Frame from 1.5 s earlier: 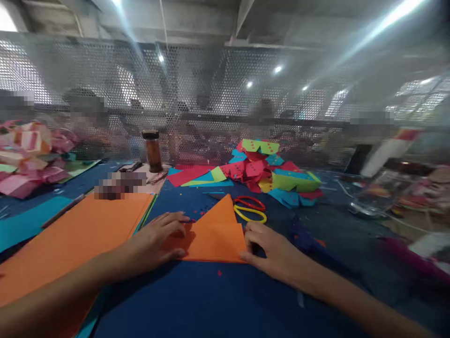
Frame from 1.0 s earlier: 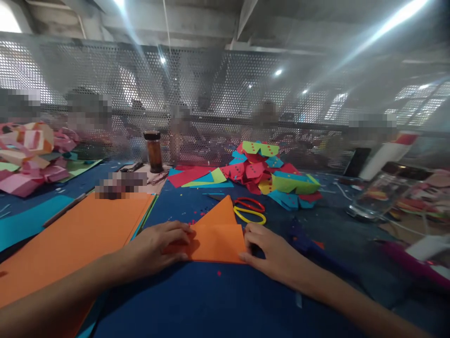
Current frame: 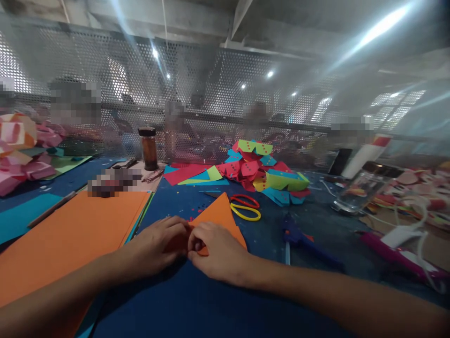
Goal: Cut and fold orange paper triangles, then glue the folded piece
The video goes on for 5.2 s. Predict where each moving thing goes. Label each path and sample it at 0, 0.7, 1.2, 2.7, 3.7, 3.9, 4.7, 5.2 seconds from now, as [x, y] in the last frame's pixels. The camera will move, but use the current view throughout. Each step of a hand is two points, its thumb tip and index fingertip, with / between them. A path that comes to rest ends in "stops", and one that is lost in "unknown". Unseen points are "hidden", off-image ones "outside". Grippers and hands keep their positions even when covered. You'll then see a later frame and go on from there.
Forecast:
folded orange paper piece: [211, 225] [210, 227] [209, 233] [216, 234] [210, 234] stops
left hand: [183, 248]/[192, 245] [180, 248]/[190, 245] [185, 250]/[190, 244] [192, 250]/[194, 243] [161, 250]/[180, 227] [158, 250]/[176, 224] [141, 253]/[168, 218] [163, 247]/[172, 220]
right hand: [194, 253]/[193, 252] [201, 254]/[199, 251] [227, 257]/[221, 253] [239, 254]/[233, 256] stops

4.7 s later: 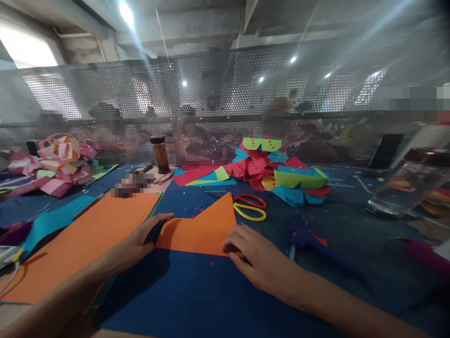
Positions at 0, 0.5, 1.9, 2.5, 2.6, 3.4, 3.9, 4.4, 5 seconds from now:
left hand: [146, 244]/[171, 216] [164, 241]/[173, 218] [192, 264]/[208, 258] [185, 257]/[199, 259] [183, 255]/[196, 259] [173, 246]/[168, 258] [168, 237]/[157, 249] [161, 240]/[163, 241] [152, 233]/[160, 230]
right hand: [237, 253]/[228, 256] [237, 253]/[228, 256] [231, 258]/[208, 255] [233, 263]/[223, 264] [234, 263]/[225, 264] [246, 258]/[243, 266] [247, 253]/[243, 258] [243, 249]/[234, 248] [242, 246]/[233, 245]

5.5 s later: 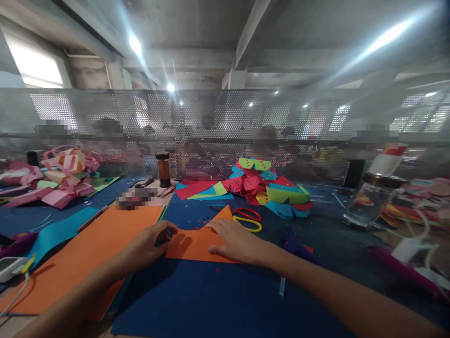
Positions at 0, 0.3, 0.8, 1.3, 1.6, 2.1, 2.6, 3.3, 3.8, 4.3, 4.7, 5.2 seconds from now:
folded orange paper piece: [205, 240] [204, 240] [203, 241] [206, 234] [209, 224] [228, 178] [210, 256] [199, 260] [190, 249] [187, 220] [220, 242] [214, 246]
left hand: [170, 241]/[177, 233] [173, 237]/[174, 230] [177, 238]/[177, 223] [177, 231]/[179, 222] [184, 232]/[187, 217] [211, 172]/[210, 168] [216, 195]/[222, 179] [202, 216]/[206, 212] [196, 211]/[198, 203] unknown
right hand: [209, 250]/[206, 226] [211, 248]/[206, 228] [209, 252]/[204, 230] [213, 227]/[210, 224] [220, 213]/[218, 211] [254, 178]/[253, 182] [247, 193]/[237, 195] [230, 216]/[224, 207] [224, 240]/[216, 232] [237, 211]/[240, 220] [229, 223]/[234, 230] [232, 223]/[230, 211]

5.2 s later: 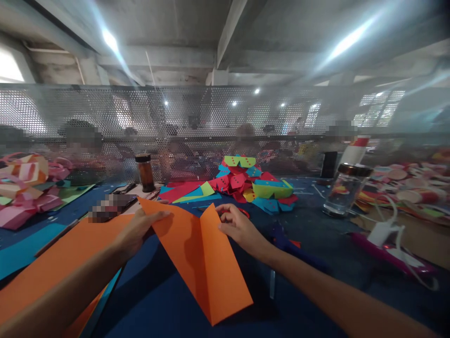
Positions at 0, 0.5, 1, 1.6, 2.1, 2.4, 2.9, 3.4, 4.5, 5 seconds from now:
folded orange paper piece: [200, 253] [204, 264] [202, 278] [187, 291] [187, 290] [187, 292] [189, 298] stops
left hand: [174, 212]/[171, 210] [163, 204]/[157, 196] [158, 231]/[166, 221] [183, 246]/[189, 238] [179, 250]/[190, 244] [184, 245]/[189, 245] [184, 247]/[189, 247] [188, 260]/[187, 272] [190, 259]/[190, 270] [193, 261]/[196, 266]
right hand: [219, 226]/[216, 212] [216, 226]/[212, 222] [209, 241]/[207, 215] [203, 258]/[196, 223] [207, 241]/[206, 232] [207, 237]/[209, 235] [211, 243]/[208, 242] [212, 247]/[208, 245] [213, 238]/[211, 235] [216, 245]/[210, 240]

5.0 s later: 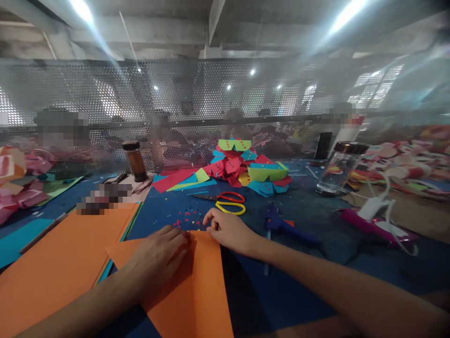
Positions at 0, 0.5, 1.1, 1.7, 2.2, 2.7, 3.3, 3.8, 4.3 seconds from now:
folded orange paper piece: [187, 280] [185, 278] [190, 273] [189, 273] [194, 270] [195, 269] [194, 262] [194, 263] [197, 258]
left hand: [189, 246]/[193, 250] [187, 247]/[193, 249] [187, 247]/[194, 248] [188, 248]/[195, 246] [190, 248]/[198, 247] [190, 248]/[198, 247] [190, 252]/[197, 246] [189, 252]/[198, 246] [189, 256]/[198, 246]
right hand: [213, 229]/[207, 225] [206, 225]/[201, 222] [210, 228]/[204, 228] [207, 229]/[202, 229] [209, 229]/[203, 229] [213, 233]/[204, 235] [211, 227]/[203, 227] [213, 230]/[204, 233] [211, 228]/[204, 228]

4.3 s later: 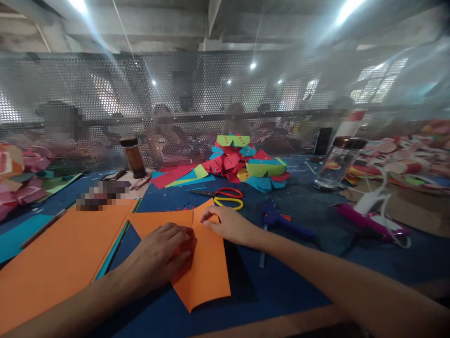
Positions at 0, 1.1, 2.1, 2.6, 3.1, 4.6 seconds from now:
left hand: [187, 249]/[196, 240] [187, 250]/[196, 241] [189, 251]/[197, 242] [187, 253]/[197, 244] [188, 251]/[199, 245] [189, 258]/[198, 260]
right hand: [208, 222]/[202, 222] [210, 225]/[201, 224] [211, 226]/[203, 226] [210, 229]/[202, 230] [210, 226]/[203, 227] [213, 237]/[205, 237]

